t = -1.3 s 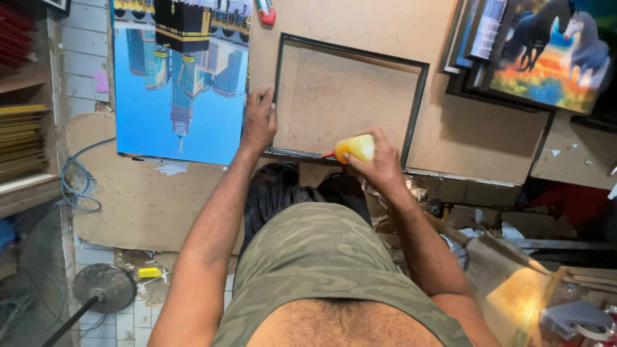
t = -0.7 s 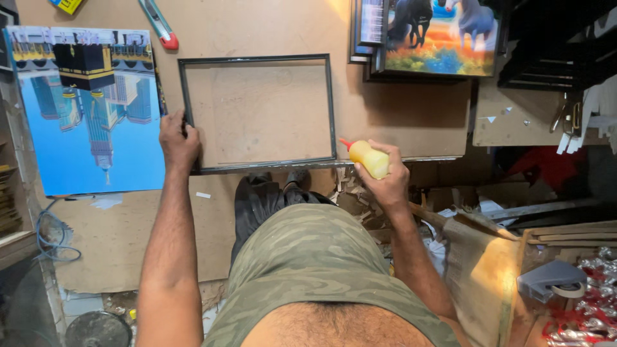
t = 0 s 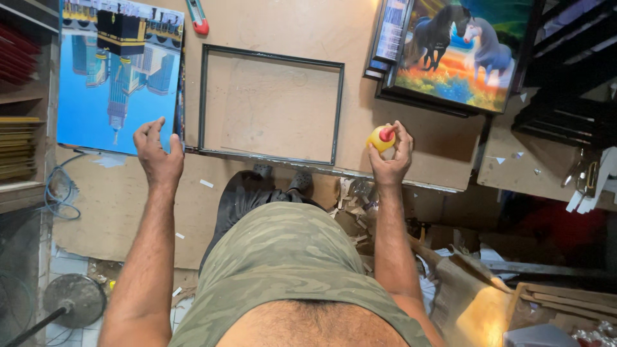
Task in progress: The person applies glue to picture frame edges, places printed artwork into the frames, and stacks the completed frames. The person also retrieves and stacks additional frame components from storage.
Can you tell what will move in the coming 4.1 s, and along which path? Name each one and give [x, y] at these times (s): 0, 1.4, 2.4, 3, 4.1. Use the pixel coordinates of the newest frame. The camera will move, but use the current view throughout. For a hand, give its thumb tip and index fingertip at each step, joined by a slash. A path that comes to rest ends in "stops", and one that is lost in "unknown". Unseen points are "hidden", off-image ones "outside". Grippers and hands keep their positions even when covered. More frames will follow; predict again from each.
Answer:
Kaaba and clock tower print: [121, 77] [138, 79] [216, 111] [269, 113] [270, 113]
left hand: [175, 135]/[162, 117] [85, 143]/[69, 128] [123, 124]/[125, 102] [205, 140]/[200, 116] [201, 151]/[195, 139]
right hand: [372, 144]/[399, 123] [154, 157]/[174, 149] [274, 160]/[293, 133] [329, 151]/[338, 129] [330, 165]/[337, 155]

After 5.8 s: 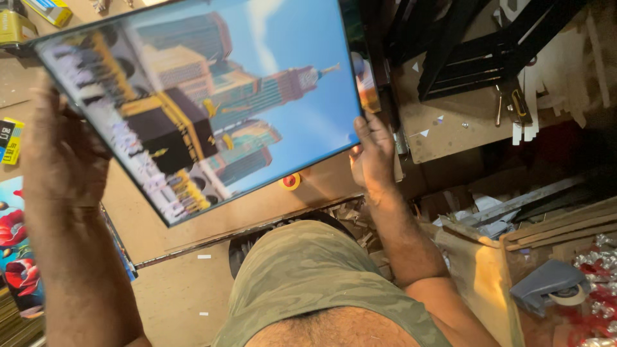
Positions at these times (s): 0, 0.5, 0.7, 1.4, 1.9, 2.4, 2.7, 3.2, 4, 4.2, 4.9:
yellow glue bottle with red nozzle: [290, 181] [290, 181] [290, 181] [290, 181] [290, 181] [290, 181] [290, 181] [290, 178] [125, 185] [101, 182] [121, 175]
Kaaba and clock tower print: [217, 101] [294, 48] [293, 48] [304, 65] stops
black rectangular picture frame: [217, 101] [294, 48] [293, 48] [304, 65] stops
black rectangular picture frame: hidden hidden hidden [505, 23] [534, 106] [217, 172] [171, 198] [189, 195] [180, 192] [180, 192] [186, 192]
left hand: [56, 102]/[80, 93] [236, 121]/[229, 101] [236, 119]/[228, 100] [221, 135]/[213, 124] [227, 161]/[223, 144] [132, 201]/[128, 177] [115, 227]/[106, 212] [141, 230]/[121, 214] [133, 225]/[121, 201] [138, 224]/[126, 199] [140, 228]/[122, 200]
right hand: [359, 121]/[353, 111] [385, 63]/[381, 58] [382, 65]/[378, 60] [447, 43]/[454, 38] [514, 114]/[549, 102] [231, 285]/[247, 250] [251, 214]/[253, 199] [276, 180]/[303, 163] [124, 194]/[136, 169] [105, 189]/[100, 167] [122, 179]/[124, 161]

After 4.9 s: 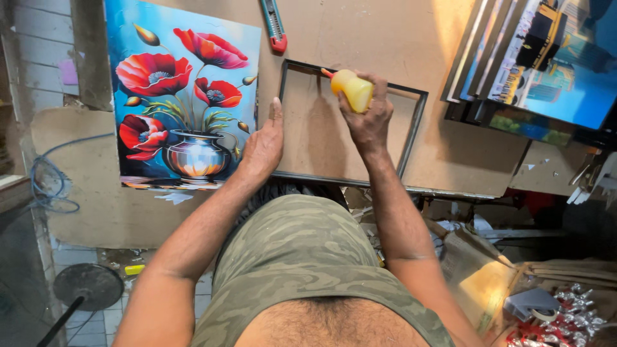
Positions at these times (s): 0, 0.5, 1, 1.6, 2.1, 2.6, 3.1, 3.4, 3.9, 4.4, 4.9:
yellow glue bottle with red nozzle: [352, 90] [447, 117] [414, 196] [373, 146] [329, 94] [302, 189] [365, 182] [425, 192] [457, 184] [453, 171] [450, 160]
red poppies in vase print: [183, 96] [183, 96] [183, 96] [183, 96] [183, 96] [183, 96] [183, 96] [183, 96] [183, 96] [173, 96] [180, 83]
left hand: [270, 137]/[270, 98] [273, 134]/[272, 96] [278, 133]/[272, 97] [279, 131]/[281, 103] [275, 138]/[282, 101] [279, 129]/[282, 97] [279, 127]/[279, 97] [284, 127]/[279, 98] [275, 139]/[264, 115] [212, 194]/[200, 187] [141, 176]/[109, 176]
right hand: [340, 91]/[361, 75] [438, 113]/[463, 108] [406, 203]/[429, 187] [366, 154]/[385, 138] [315, 99]/[337, 84] [298, 198]/[302, 175] [359, 192]/[371, 171] [418, 200]/[434, 184] [453, 198]/[467, 178] unknown

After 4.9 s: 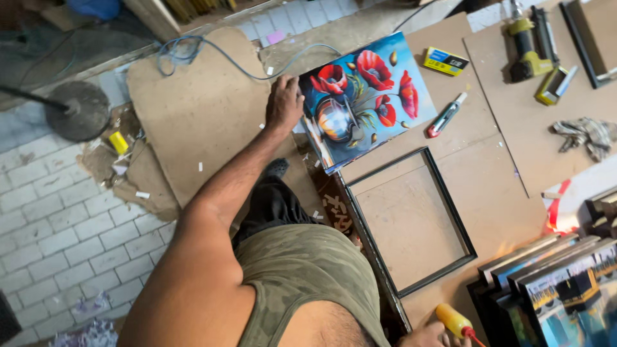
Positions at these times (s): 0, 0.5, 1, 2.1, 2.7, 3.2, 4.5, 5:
red poppies in vase print: [364, 98] [367, 103] [372, 106] [401, 219] [402, 214] [407, 214] [382, 176] [361, 179]
black rectangular picture frame: [411, 222] [411, 222] [411, 222] [411, 222] [412, 220] [416, 220] [378, 182] [357, 188]
left hand: [304, 97]/[298, 77] [306, 96]/[306, 77] [310, 97]/[306, 77] [357, 175]/[367, 160] [363, 182]/[377, 167] [370, 185]/[385, 164] [351, 179]/[348, 171] [345, 177]/[342, 170]
right hand: [440, 308]/[454, 313] [330, 166]/[334, 168] [341, 156]/[351, 161] [394, 291]/[419, 289] [410, 284]/[435, 282] [414, 283]/[439, 281] unknown

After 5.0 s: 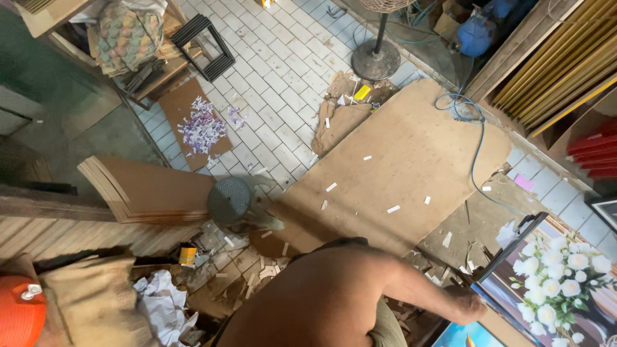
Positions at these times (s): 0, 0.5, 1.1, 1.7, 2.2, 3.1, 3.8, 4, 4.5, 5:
red poppies in vase print: [468, 337] outside outside outside outside outside outside outside outside outside
black rectangular picture frame: [468, 337] outside outside outside outside outside outside outside outside outside
left hand: [480, 320]/[482, 313] outside outside outside outside outside outside outside outside outside

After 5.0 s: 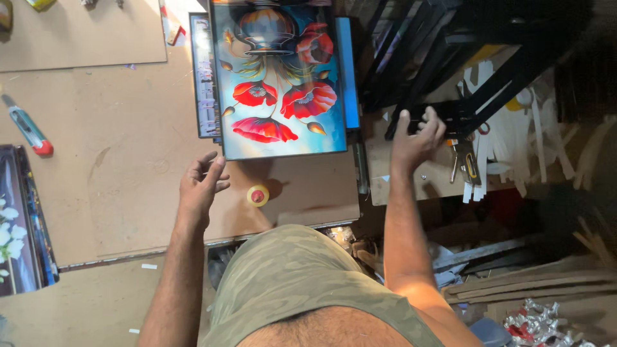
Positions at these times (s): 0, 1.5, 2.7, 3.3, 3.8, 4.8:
yellow glue bottle with red nozzle: [257, 196] hidden [254, 197] [123, 188] [65, 183] [193, 168]
black rectangular picture frame: [468, 67] [81, 174] [135, 203] [116, 215] [108, 208] [119, 208]
left hand: [221, 161]/[216, 155] [52, 194]/[94, 176] [74, 231]/[54, 213] [79, 236]/[54, 217] [69, 241]/[49, 216] [73, 240]/[50, 216]

